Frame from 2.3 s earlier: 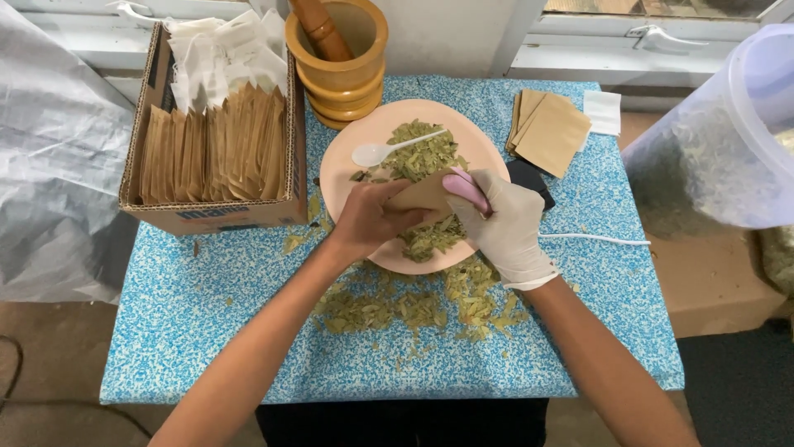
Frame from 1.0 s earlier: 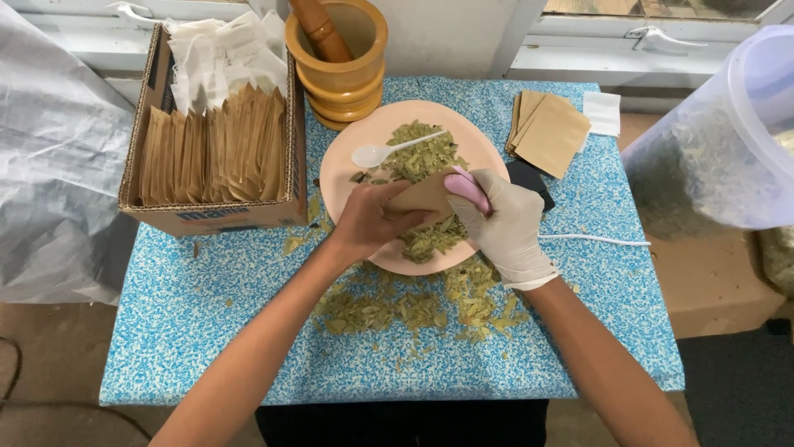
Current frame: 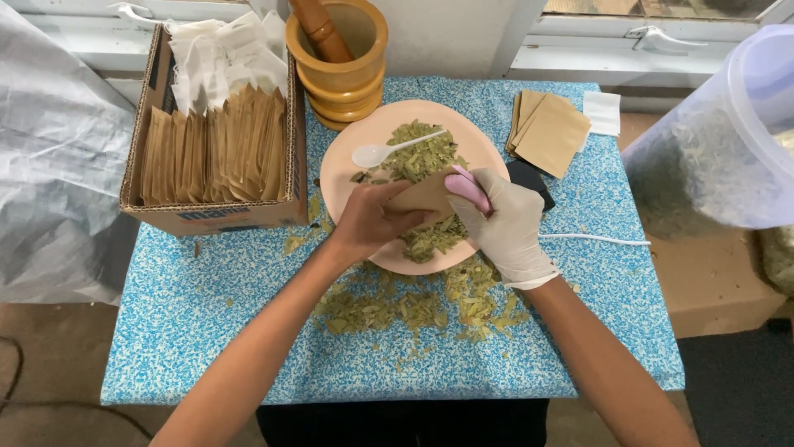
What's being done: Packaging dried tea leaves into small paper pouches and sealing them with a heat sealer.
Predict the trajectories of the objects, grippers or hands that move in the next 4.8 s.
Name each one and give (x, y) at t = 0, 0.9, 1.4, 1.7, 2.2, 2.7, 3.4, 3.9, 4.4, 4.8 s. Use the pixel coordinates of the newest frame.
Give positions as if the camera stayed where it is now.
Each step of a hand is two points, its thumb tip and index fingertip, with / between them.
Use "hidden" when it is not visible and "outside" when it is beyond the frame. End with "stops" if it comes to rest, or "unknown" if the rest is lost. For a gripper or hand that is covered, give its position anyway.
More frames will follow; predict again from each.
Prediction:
left hand: (429, 214)/(425, 199) (429, 214)/(427, 199) (431, 221)/(428, 207) (430, 222)/(428, 208) (432, 223)/(428, 210) (431, 222)/(428, 213) stops
right hand: (454, 189)/(465, 186) (450, 192)/(467, 184) (443, 196)/(462, 185) (440, 192)/(458, 184) (432, 191)/(460, 195) (436, 191)/(463, 195) (432, 191)/(460, 192) stops

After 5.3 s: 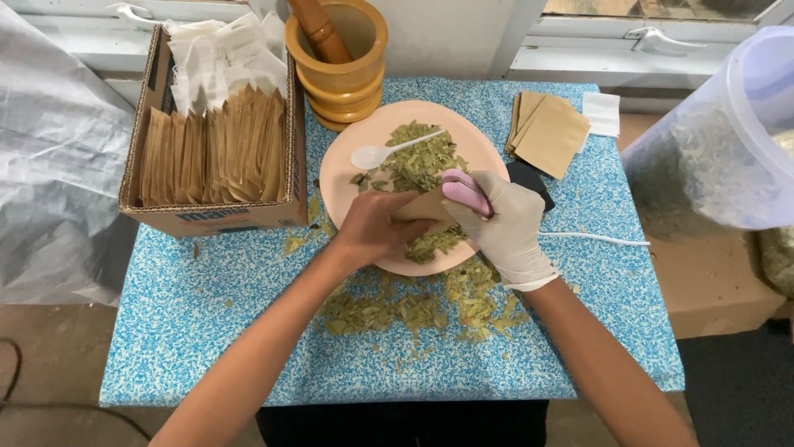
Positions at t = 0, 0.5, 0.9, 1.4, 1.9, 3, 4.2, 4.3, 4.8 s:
left hand: (431, 220)/(423, 219) (429, 219)/(427, 212) (429, 219)/(427, 210) (429, 219)/(425, 209) (430, 220)/(427, 210) (431, 218)/(426, 211) (424, 213)/(421, 195) stops
right hand: (433, 193)/(460, 187) (446, 193)/(464, 186) (448, 194)/(468, 188) (448, 194)/(470, 188) (447, 195)/(470, 187) (445, 195)/(467, 187) (450, 184)/(477, 199) stops

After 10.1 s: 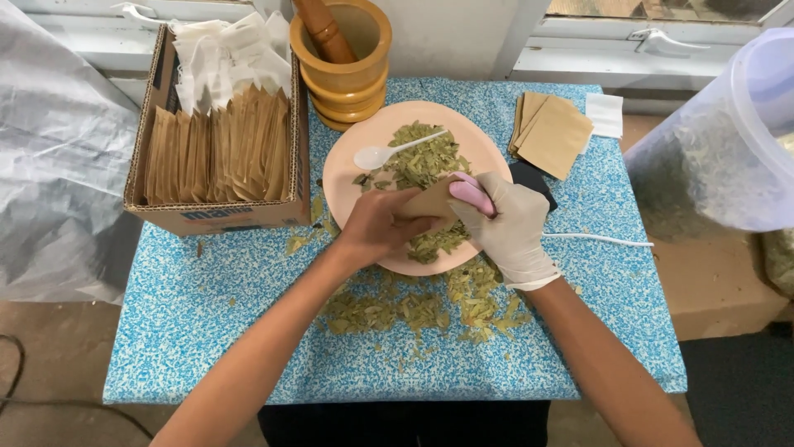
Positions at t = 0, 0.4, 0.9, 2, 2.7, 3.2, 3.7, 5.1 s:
right hand: (447, 195)/(474, 199) (448, 194)/(475, 198) (446, 193)/(471, 196) (450, 194)/(474, 191) (447, 199)/(472, 179) (441, 204)/(460, 173) (451, 196)/(463, 182) (454, 192)/(464, 180)

